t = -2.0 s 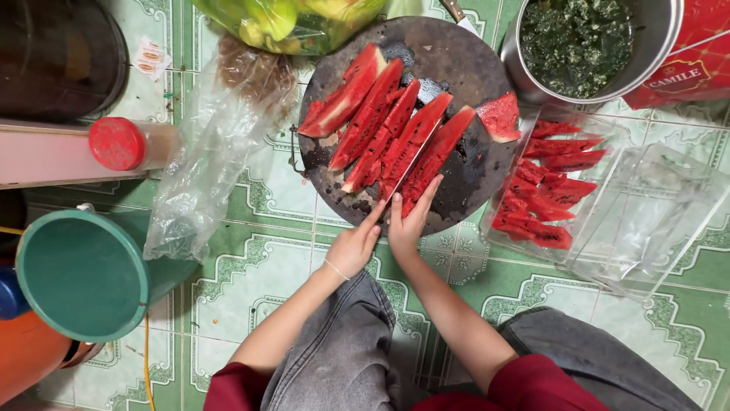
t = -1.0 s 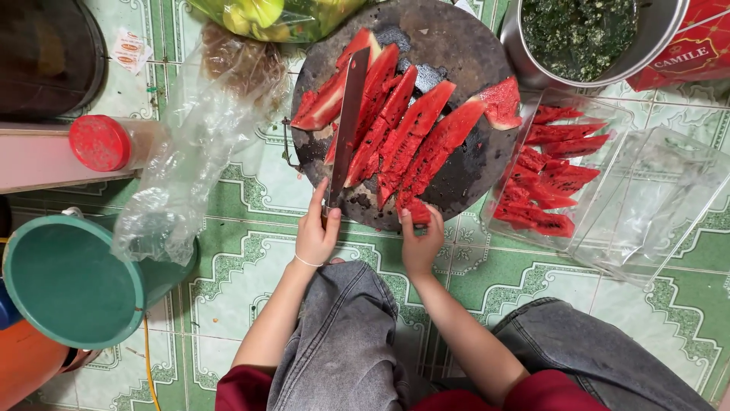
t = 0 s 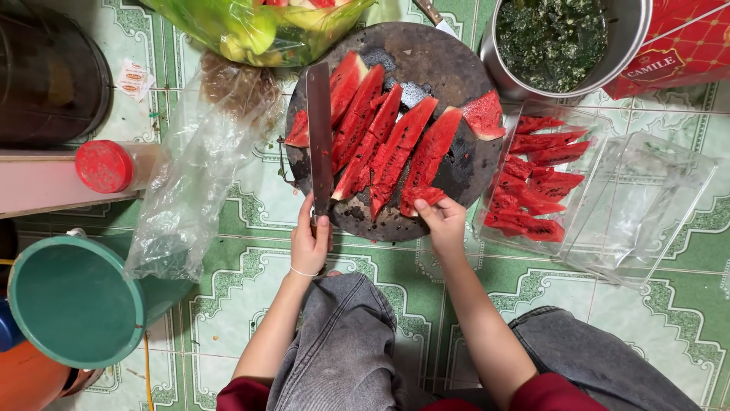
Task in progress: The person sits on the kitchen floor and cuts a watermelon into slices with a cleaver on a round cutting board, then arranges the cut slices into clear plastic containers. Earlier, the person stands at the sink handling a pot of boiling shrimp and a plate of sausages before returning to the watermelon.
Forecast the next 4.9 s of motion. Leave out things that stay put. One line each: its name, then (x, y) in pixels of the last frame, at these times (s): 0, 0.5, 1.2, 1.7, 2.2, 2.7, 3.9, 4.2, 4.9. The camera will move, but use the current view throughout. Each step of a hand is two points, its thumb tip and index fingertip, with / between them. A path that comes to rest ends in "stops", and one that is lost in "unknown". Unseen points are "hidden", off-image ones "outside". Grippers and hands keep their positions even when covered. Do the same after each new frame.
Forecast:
cleaver: (321, 137) (313, 137) (378, 157) (400, 177) (383, 178) (367, 170) (368, 170) (388, 185) (403, 195)
small broken watermelon chunk: (427, 196) (501, 105) (473, 76) stops
long watermelon slice: (431, 154) (431, 154) (428, 155) (443, 169) (433, 173) (415, 167) (389, 175) (399, 166) (394, 173)
left hand: (326, 217)/(313, 193) (321, 217)/(307, 194) (370, 237)/(364, 235) (375, 229)/(363, 225) (366, 220)/(354, 214) (346, 210)/(333, 205) (360, 257)/(349, 242) (373, 261)/(365, 244) (391, 254)/(382, 237)
right hand: (420, 202)/(417, 196) (489, 112)/(489, 115) (463, 130)/(442, 96) (492, 178)/(482, 148) (476, 181)/(469, 151) (458, 181)/(459, 149) (437, 202)/(436, 191) (443, 201)/(445, 184) (441, 196)/(449, 189)

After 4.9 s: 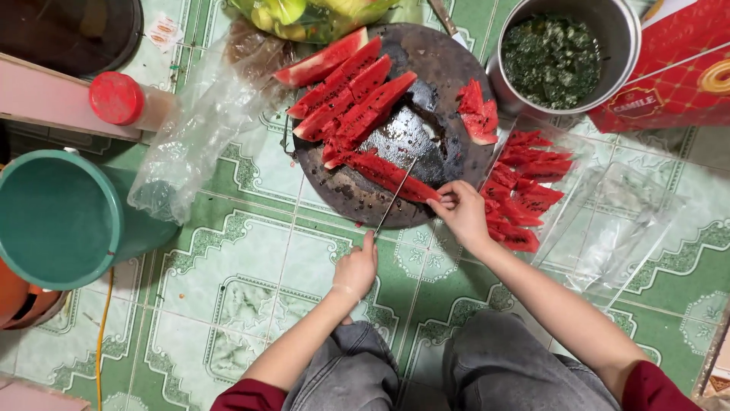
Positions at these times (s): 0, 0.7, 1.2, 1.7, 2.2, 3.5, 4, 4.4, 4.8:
cleaver: (395, 196) (361, 195) (353, 188) (348, 190) (355, 193) (365, 188) (348, 185) (352, 183) (341, 185)
long watermelon slice: (390, 177) (374, 167) stops
cut watermelon piece: hidden (455, 219) (641, 225) (631, 193) (632, 182) stops
cut watermelon piece: hidden hidden hidden hidden hidden (398, 181) (523, 239) (635, 218) (614, 200)
left hand: (374, 249)/(368, 233) (355, 251)/(354, 239) (351, 249)/(349, 239) (349, 249)/(347, 242) (348, 249)/(345, 234) (346, 245)/(341, 219) (339, 245)/(329, 219) (345, 244)/(334, 217) (337, 246)/(325, 221)
right hand: (430, 201)/(439, 195) (459, 227)/(458, 224) (635, 238)/(641, 233) (616, 204)/(632, 189) (618, 230)/(656, 227) (400, 195)/(403, 171) (497, 256)/(510, 234) (606, 226)/(631, 219) (605, 230)/(663, 218)

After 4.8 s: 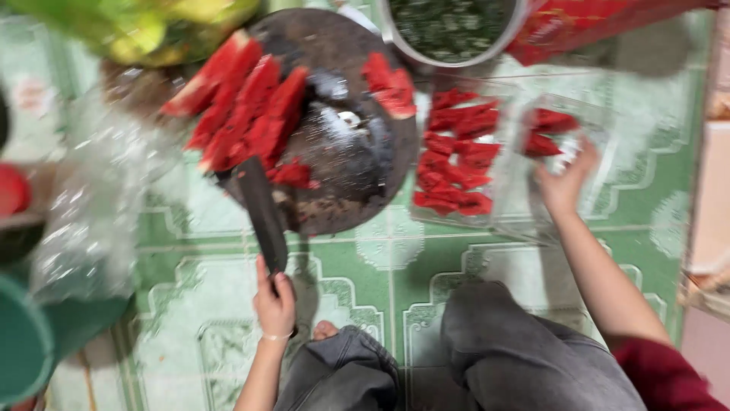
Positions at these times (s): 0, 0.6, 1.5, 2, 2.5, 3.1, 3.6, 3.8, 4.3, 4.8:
cleaver: (262, 213) (252, 218) (315, 192) (294, 201) (300, 203) (299, 207) (293, 215) (284, 223) (266, 228) (256, 230)
long watermelon slice: (292, 174) (298, 171) (323, 173) (355, 169) (369, 158) (365, 163) outside hidden hidden hidden
small watermelon scrap: hidden hidden hidden (242, 187) (242, 187) (242, 187) (242, 187) (242, 187) (259, 173) hidden
left hand: (280, 278)/(258, 257) (269, 279)/(245, 259) (314, 263)/(307, 229) (299, 264)/(281, 236) (303, 264)/(286, 237) (301, 267)/(284, 240) (299, 275)/(282, 251) (291, 281)/(273, 260) (283, 284)/(258, 266) (280, 286)/(254, 268)
right hand: (538, 165)/(584, 138) (298, 195)/(299, 156) (329, 196)/(330, 171) (341, 191)/(333, 152) (356, 179)/(350, 150) (352, 179)/(353, 163) outside (266, 99)/(262, 91) (305, 183)/(288, 169) outside

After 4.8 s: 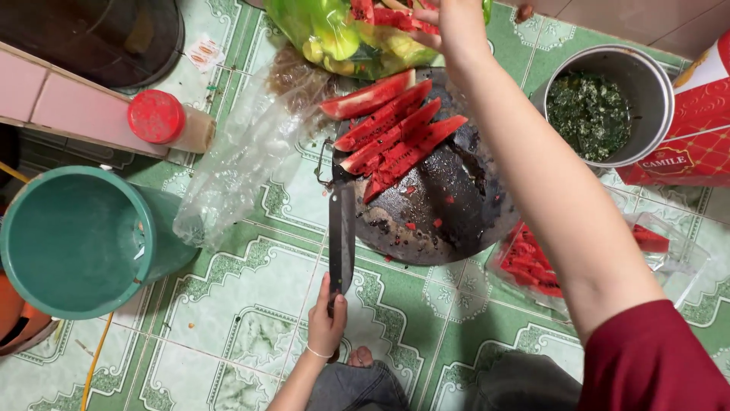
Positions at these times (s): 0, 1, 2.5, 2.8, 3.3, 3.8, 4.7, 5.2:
cleaver: (341, 240) (346, 246) (415, 241) (413, 240) (395, 240) (373, 226) (403, 216) (383, 216)
long watermelon slice: (413, 154) (423, 184) (435, 195) (435, 195) (435, 195) (416, 197) (395, 192) (395, 192)
cut watermelon piece: hidden hidden (649, 301) (636, 305) (606, 280) stops
cut watermelon piece: hidden hidden hidden hidden hidden hidden (438, 212) (713, 314)
left hand: (340, 298)/(326, 272) (338, 306)/(327, 277) (391, 293)/(392, 267) (390, 293)/(388, 265) (380, 294)/(375, 268) (360, 287)/(353, 259) (380, 271)/(382, 240) (371, 275)/(363, 246)
right hand: outside (451, 199)/(457, 185) (645, 316)/(652, 306) (639, 317)/(653, 316) (619, 302)/(650, 293) (428, 247)/(446, 209) (437, 219)/(451, 206) (700, 319)/(720, 305)

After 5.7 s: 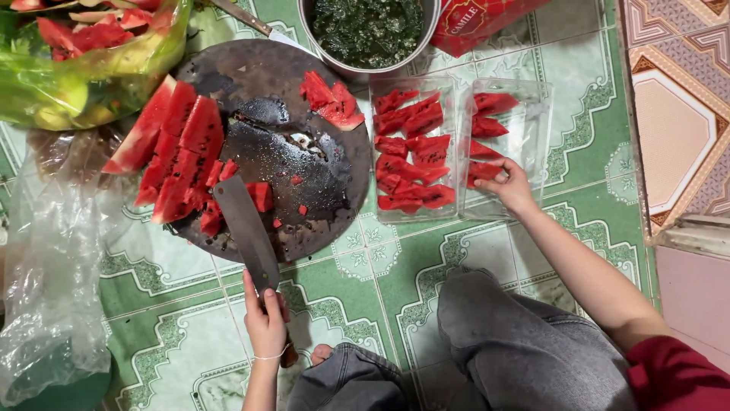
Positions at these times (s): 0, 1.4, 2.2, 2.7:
cleaver: (246, 232) (244, 213) (217, 252) (226, 247)
long watermelon slice: (259, 196) (243, 200) (233, 207) (233, 207)
cut watermelon piece: hidden hidden (371, 169) (497, 206)
left hand: (271, 293)/(245, 272) (264, 280)/(244, 250) (246, 312)/(221, 294) (252, 307)/(228, 288)
right hand: (478, 185)/(487, 168) (266, 214)/(257, 193) (371, 181)/(355, 158) (489, 219)/(491, 196)

